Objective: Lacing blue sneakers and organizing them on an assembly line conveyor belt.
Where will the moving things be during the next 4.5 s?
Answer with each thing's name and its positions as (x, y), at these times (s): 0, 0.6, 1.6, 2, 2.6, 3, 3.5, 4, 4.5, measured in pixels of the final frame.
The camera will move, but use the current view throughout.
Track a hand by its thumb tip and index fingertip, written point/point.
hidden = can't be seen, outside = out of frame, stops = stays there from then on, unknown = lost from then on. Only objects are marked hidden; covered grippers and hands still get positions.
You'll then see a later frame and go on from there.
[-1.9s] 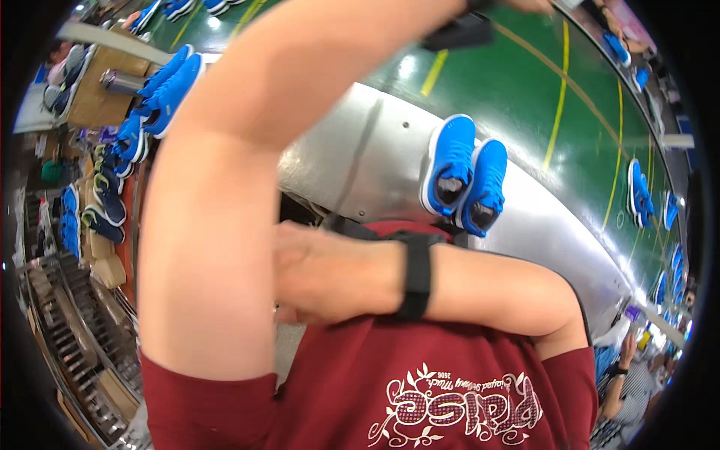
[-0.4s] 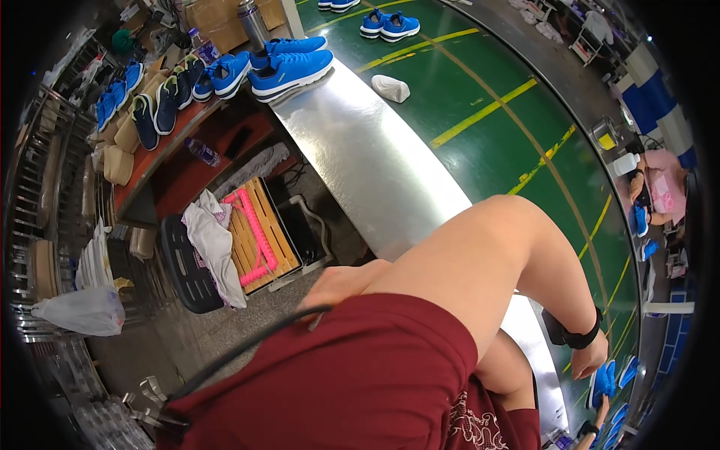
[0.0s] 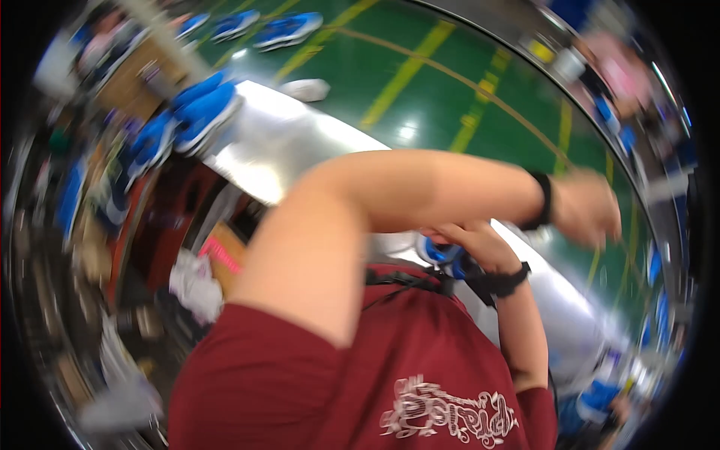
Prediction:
pair of blue sneakers: (446, 254) (446, 254) (446, 254) (446, 254) (446, 254) (460, 234) stops
white shoe stuffing: (305, 90) (305, 90) (305, 90) (305, 90) (305, 90) (305, 90) (305, 90) (325, 99) (221, 141)
left hand: (594, 235)/(606, 231) (501, 333)/(509, 329) (484, 299)/(502, 291) (422, 201)/(423, 178) (381, 217)/(377, 188) (383, 222)/(379, 192) (347, 134)/(341, 104) (324, 113)/(322, 89) (228, 148)/(209, 135)
right hand: (432, 227)/(419, 218) (571, 186)/(570, 183) (508, 244)/(528, 239) (502, 251)/(522, 246) (520, 257)/(526, 251) (425, 280)/(444, 252) (429, 282)/(446, 268) (428, 278)/(444, 264) (428, 273)/(444, 259)

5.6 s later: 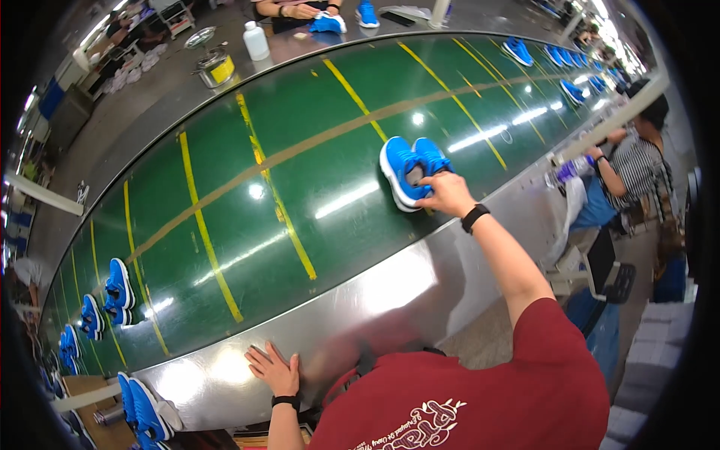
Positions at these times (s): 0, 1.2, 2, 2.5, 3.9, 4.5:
pair of blue sneakers: (412, 170) (429, 126) stops
white shoe stuffing: (170, 415) (170, 415) (170, 415) (170, 415) (107, 449) hidden
blue sneaker, left foot: (117, 307) (117, 307) (117, 307) (124, 305) (212, 369) (212, 369)
blue sneaker, right foot: (120, 282) (120, 282) (120, 282) (128, 282) (232, 346) (232, 346)
left hand: (296, 357)/(265, 345) (300, 349)/(270, 338) (153, 315)/(131, 303) (143, 300)/(136, 299) (117, 447)/outside unknown
right hand: (419, 203)/(420, 184) (358, 308)/(348, 290) (347, 309)/(352, 282) (342, 314)/(346, 288) (355, 275)/(365, 254) (342, 282)/(352, 262)

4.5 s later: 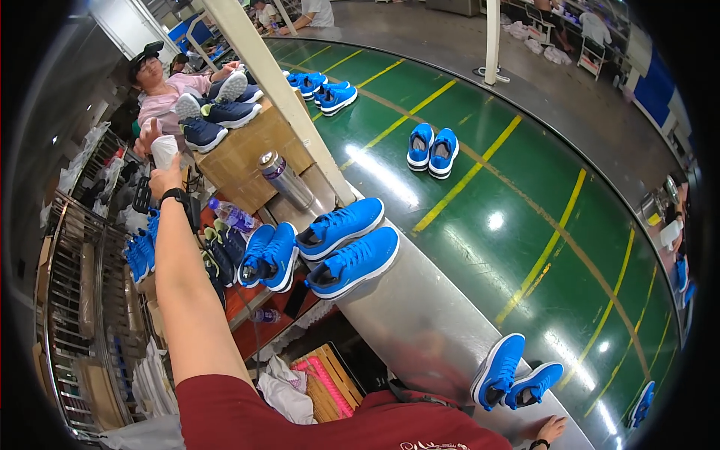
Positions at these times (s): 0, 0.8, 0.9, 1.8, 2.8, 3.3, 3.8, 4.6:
blue sneaker, left foot: (498, 371) (498, 371) (498, 371) (498, 371) (498, 371) (498, 371) (498, 371) (539, 413)
blue sneaker, right foot: (534, 385) (534, 385) (534, 385) (551, 421) (548, 421) (550, 420) (545, 421) (569, 429)
left hand: (180, 153)/(160, 175) (413, 321)/(417, 299) (467, 387)/(481, 376) (524, 448)/(536, 442) (518, 432)/(540, 407) (525, 431)/(546, 411) (514, 426)/(525, 410) (515, 447)/(525, 441)
right hand: (552, 411)/(565, 410) (548, 409)/(560, 413) (549, 413)/(562, 417) (528, 434)/(547, 414) (545, 434)/(546, 429) (544, 436)/(555, 423) (525, 444)/(552, 421) (548, 442)/(554, 433)

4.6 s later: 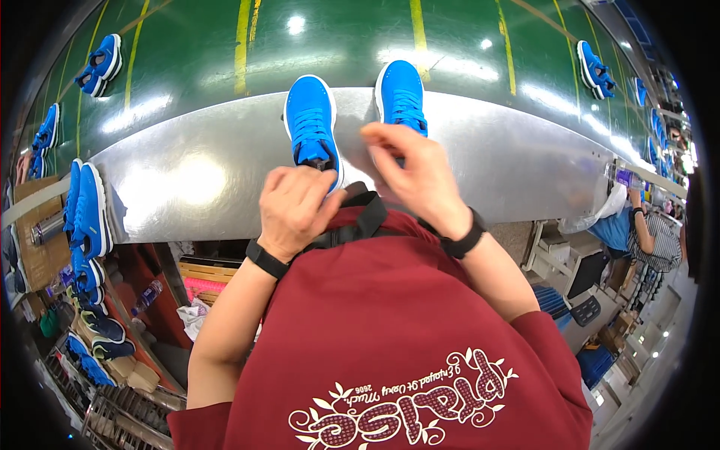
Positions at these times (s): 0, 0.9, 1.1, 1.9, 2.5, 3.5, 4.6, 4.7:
blue sneaker, left foot: (311, 126) (310, 126) (308, 126) (308, 124) (307, 120) (347, 110) (506, 1) (508, 0)
blue sneaker, right foot: (402, 103) (402, 103) (402, 103) (402, 103) (402, 103) (404, 104) (530, 8) (531, 6)
left hand: (337, 193)/(332, 174) (313, 170)/(328, 154) (315, 167)/(301, 127) (316, 159)/(313, 136) (325, 166)/(331, 151) (348, 157)/(318, 117) (337, 182)/(307, 148) unknown
right hand: (377, 148)/(369, 129) (340, 139)/(330, 121) (343, 168)/(338, 125) (339, 164)/(342, 113) (339, 170)/(325, 122) (382, 192)/(370, 153) (508, 32)/(517, 20) (510, 34)/(519, 19)

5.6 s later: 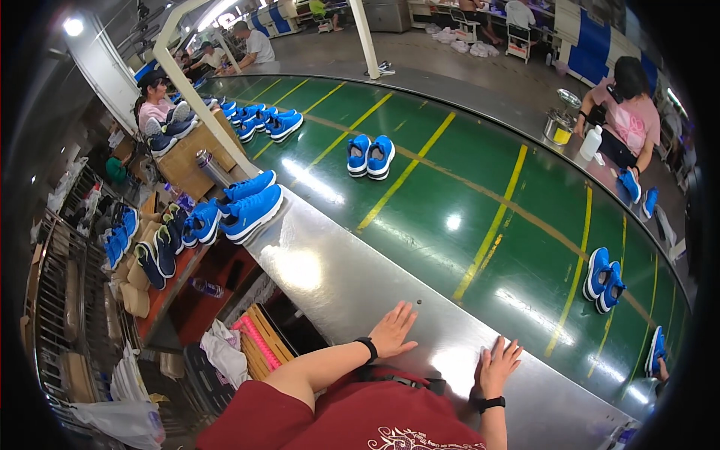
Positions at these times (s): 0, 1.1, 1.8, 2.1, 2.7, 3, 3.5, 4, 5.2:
blue sneaker, left foot: (358, 155) (358, 155) (364, 150) (365, 155) (389, 251) (404, 280) (404, 283) (397, 284) (393, 288)
blue sneaker, right foot: (380, 156) (380, 156) (386, 157) (387, 164) (417, 266) (431, 301) (426, 304) (420, 301) (424, 311)
left hand: (415, 342)/(414, 313) (393, 306)/(401, 289) (380, 188)/(377, 169) (385, 197)/(379, 184) (403, 308)/(401, 292) (396, 338)/(407, 326) (404, 340)/(406, 326) (395, 332)/(406, 314) (413, 309)/(423, 307)
right hand: (485, 353)/(503, 338) (486, 353)/(503, 340) (475, 359)/(495, 347) (474, 354)/(493, 341) (475, 339)/(493, 325) (473, 338)/(492, 327) (475, 339)/(493, 327) (415, 326)/(444, 310) (403, 342)/(435, 318)

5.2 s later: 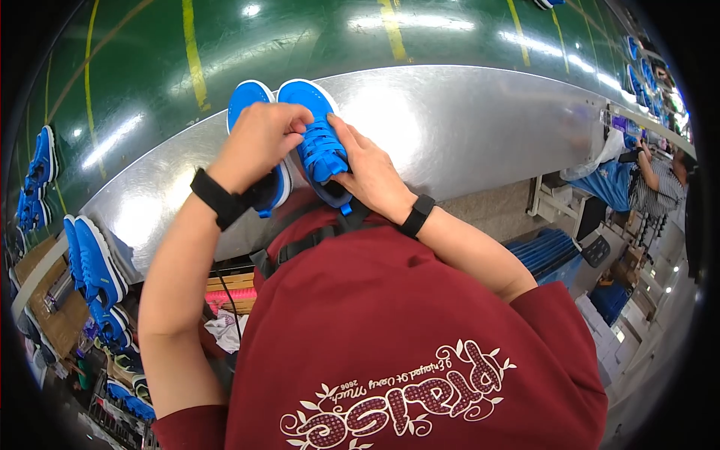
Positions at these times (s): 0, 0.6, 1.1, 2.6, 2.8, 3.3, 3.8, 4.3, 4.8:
blue sneaker, right foot: (316, 138) (313, 137) (314, 135) (317, 132) (320, 131) (322, 133) (322, 132) (327, 127) (332, 127)
left hand: (298, 136)/(306, 120) (294, 143)/(298, 125) (278, 162)/(277, 138) (295, 148)/(301, 121) (291, 159)/(300, 130) (329, 175)/(311, 128) (328, 169)/(302, 126) (325, 164)/(307, 117) (331, 165)/(316, 117)
right hand: (329, 175)/(333, 116) (327, 178)/(332, 117) (325, 170)/(336, 112) (329, 171)/(340, 112) (334, 170)/(342, 111) (329, 127)/(322, 118) (335, 125)/(309, 104) (344, 103)/(324, 79) (328, 111)/(322, 89)

